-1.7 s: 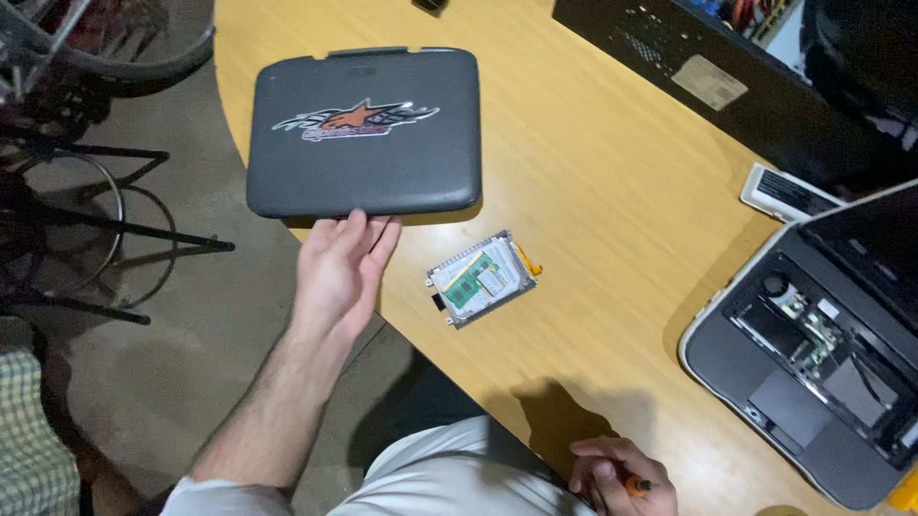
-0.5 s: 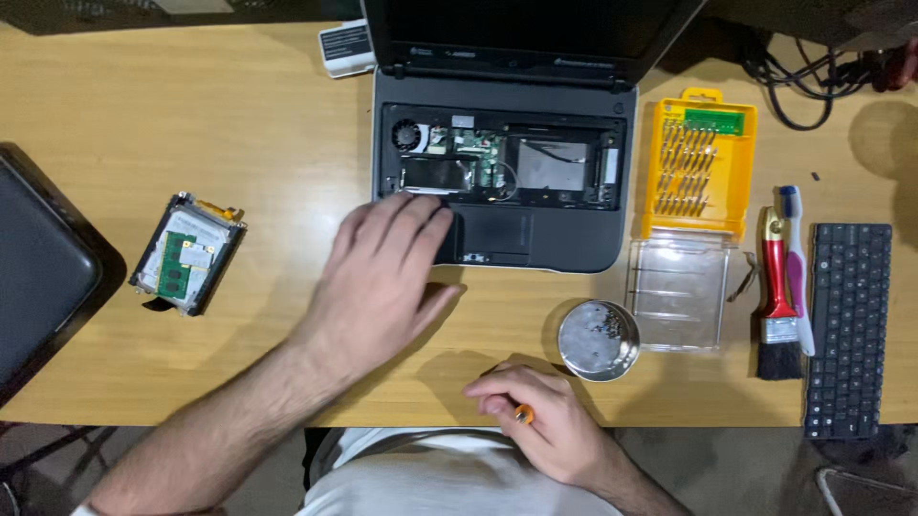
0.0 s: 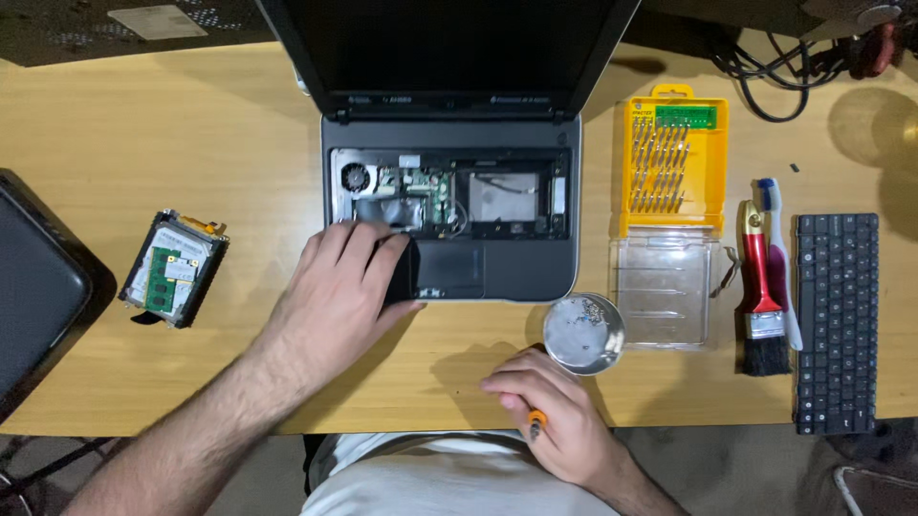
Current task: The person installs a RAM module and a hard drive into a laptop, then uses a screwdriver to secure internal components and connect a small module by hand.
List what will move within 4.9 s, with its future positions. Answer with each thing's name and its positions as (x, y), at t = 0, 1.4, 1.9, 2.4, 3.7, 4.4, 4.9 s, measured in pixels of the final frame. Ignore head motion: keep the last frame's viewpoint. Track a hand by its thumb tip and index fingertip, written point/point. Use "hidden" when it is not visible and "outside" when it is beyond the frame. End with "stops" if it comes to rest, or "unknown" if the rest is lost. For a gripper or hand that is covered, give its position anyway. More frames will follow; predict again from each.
open gray laptop without keyboard: (450, 198) (394, 288) (426, 283) (416, 275) stops
green RAM module: (162, 280) (162, 280) (162, 280) (211, 272) (237, 279) (255, 325) (246, 334)
red and orange screwdriver: (535, 421) (587, 335) (553, 328) (572, 340) (566, 364) (565, 332) (546, 317)
small white-labeled wireless card: (181, 268) (181, 268) (181, 268) (181, 268) hidden (242, 320) (259, 327)
round metal screw tin: (582, 333) (581, 227) (551, 224) stops
left hand: (417, 308)/(400, 238) (377, 387)/(283, 274) (363, 380)/(277, 280) (211, 271)/(161, 244) (205, 282)/(200, 272) (241, 327)/(219, 309) (208, 348)/(197, 346)
right hand: (504, 396)/(485, 385) (548, 333)/(559, 346) (525, 298)/(523, 314) (534, 299)/(552, 300) (531, 343)/(549, 324) (569, 334)/(587, 318) (535, 322)/(543, 307)

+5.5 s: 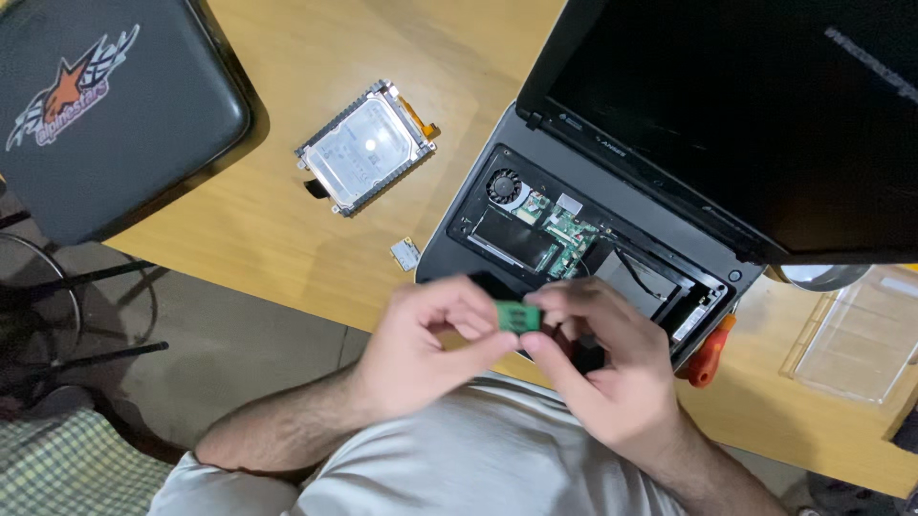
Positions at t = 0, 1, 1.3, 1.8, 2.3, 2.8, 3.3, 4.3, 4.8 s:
green RAM module: (518, 317) (520, 267) (511, 252) (513, 232) (510, 231) (508, 232) (506, 231) (512, 236) (516, 238)
left hand: (515, 343)/(495, 332) (528, 277)/(517, 240) (491, 249)/(498, 246) (499, 296)/(465, 203) (500, 316)/(472, 209) (496, 313)/(473, 211) (489, 321)/(458, 207) (497, 328)/(492, 241) (501, 335)/(494, 237)
right hand: (529, 337)/(532, 304) (544, 260)/(538, 256) (529, 310)/(541, 248) (533, 243)/(527, 222) (533, 231)/(526, 229) (528, 229)/(524, 231) (526, 230)/(515, 220) (510, 280)/(517, 260) (496, 306)/(537, 322)

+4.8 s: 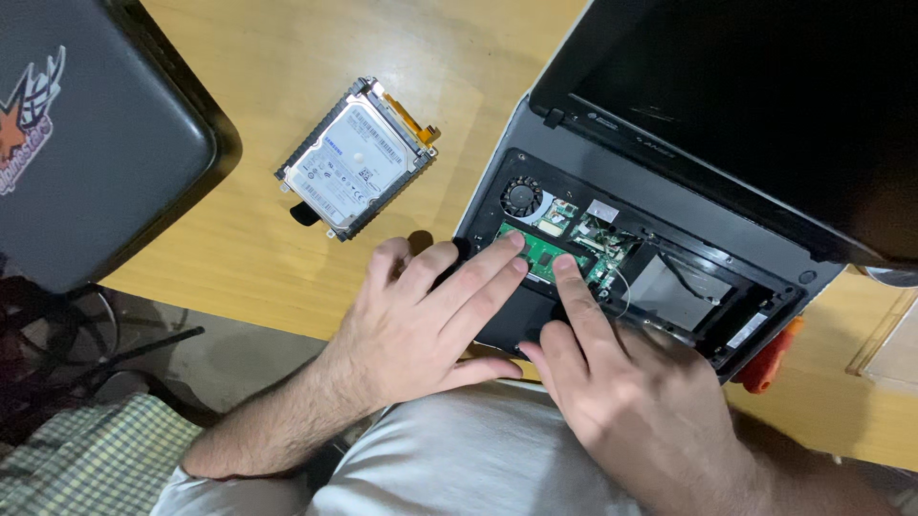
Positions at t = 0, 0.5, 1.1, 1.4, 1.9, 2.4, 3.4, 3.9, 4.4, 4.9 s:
hard drive in metal caddy: (357, 158) (357, 158) (365, 156) (359, 203) (624, 364) (662, 395) (698, 316) (681, 305) (688, 314) (682, 307)
left hand: (532, 368)/(517, 260) (413, 284)/(391, 254) (390, 201)/(322, 121) (401, 252)/(279, 168) (645, 389)/(620, 296) (654, 463)/(609, 393) (597, 319)/(579, 319) (579, 314)/(562, 313) (644, 238)/(631, 236) (630, 230)/(643, 234)
right hand: (525, 340)/(574, 357) (555, 383)/(579, 378) (542, 426)/(568, 424) (562, 442)/(563, 421) (659, 426)/(635, 343) (612, 438)/(691, 322) (674, 361)/(709, 313) (652, 355)/(685, 305) (665, 356)/(684, 321) (661, 349)/(686, 311)

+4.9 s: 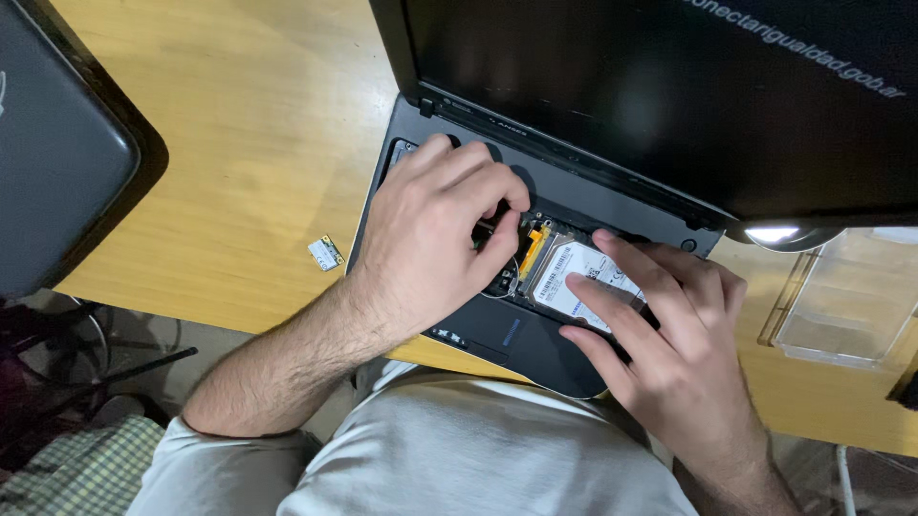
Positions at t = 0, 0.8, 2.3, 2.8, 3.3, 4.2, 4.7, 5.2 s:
red and orange screwdriver: hidden hidden (785, 367) (664, 283) (618, 280) (596, 286) stops
right hand: (566, 325)/(576, 284) (568, 333)/(579, 290) (781, 378)/(804, 354) (623, 297)/(689, 260) (567, 267)/(602, 268) (556, 270)/(588, 276) (561, 269)/(575, 278) (559, 270)/(585, 286)

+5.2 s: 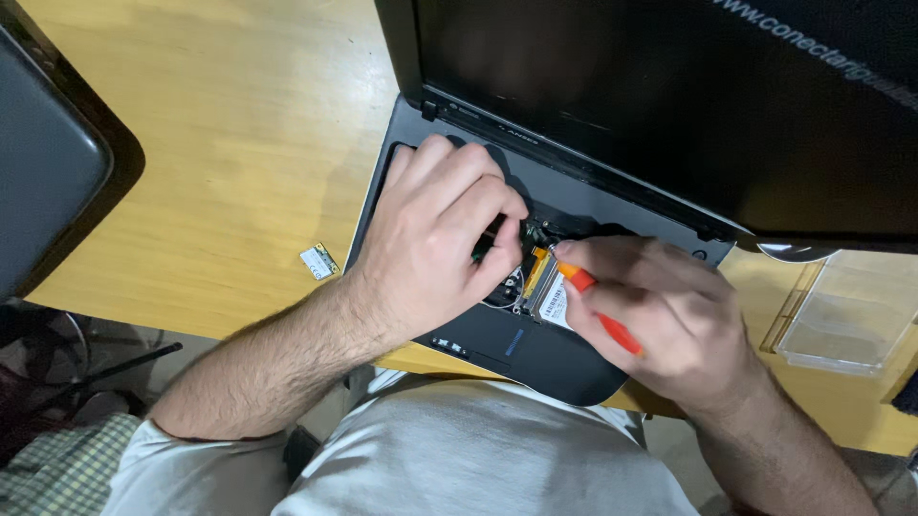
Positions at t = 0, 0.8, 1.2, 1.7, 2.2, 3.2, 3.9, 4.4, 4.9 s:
hard drive in metal caddy: (559, 298) (559, 298) (559, 298) (585, 305) (578, 296) (581, 305) (582, 303) (590, 316) (598, 309)
red and orange screwdriver: (598, 307) (736, 361) (708, 322) hidden hidden hidden hidden (701, 368) (701, 368)
left hand: (510, 212)/(508, 215) (524, 330)/(481, 291) (491, 309)/(470, 313) (495, 327)/(452, 303) (490, 316)/(450, 297) (491, 311)/(457, 294) (521, 320)/(536, 289) (518, 322)/(530, 315) (530, 299)/(548, 260)
right hand: (563, 285)/(591, 302) (698, 337)/(738, 358) (713, 320)/(729, 331) (570, 337)/(586, 287) (568, 339)/(576, 287) (580, 325)/(585, 302) (572, 323)/(553, 284) (621, 345)/(667, 305) (641, 326)/(663, 300)

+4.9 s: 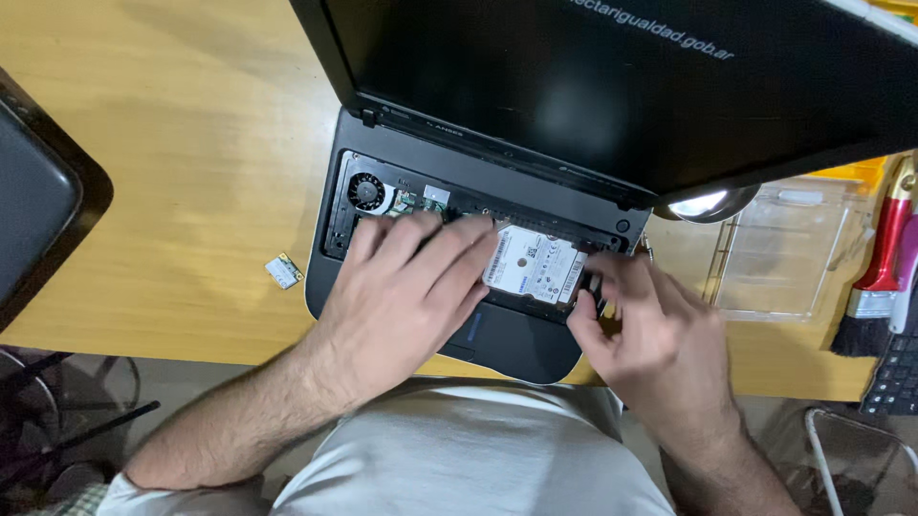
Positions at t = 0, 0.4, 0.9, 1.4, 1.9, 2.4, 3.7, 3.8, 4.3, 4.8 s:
hard drive in metal caddy: (529, 264) (532, 262) (525, 261) (514, 259) (510, 258) (507, 257) (554, 279) (555, 278) (539, 274) (535, 271)
left hand: (481, 277)/(490, 236) (479, 246)/(485, 217) (477, 296)/(484, 266) (476, 324)/(476, 305) (470, 336)/(471, 290) (476, 338)/(470, 289) (476, 362)/(467, 321) stops
right hand: (589, 295)/(601, 266) (536, 302)/(550, 236) (523, 305)/(536, 231) (507, 297)/(511, 221) (503, 298)/(513, 221) (504, 296)/(509, 222) (644, 314)/(659, 316) (627, 299)/(648, 305) (596, 290)/(617, 296) (597, 294)/(608, 292)

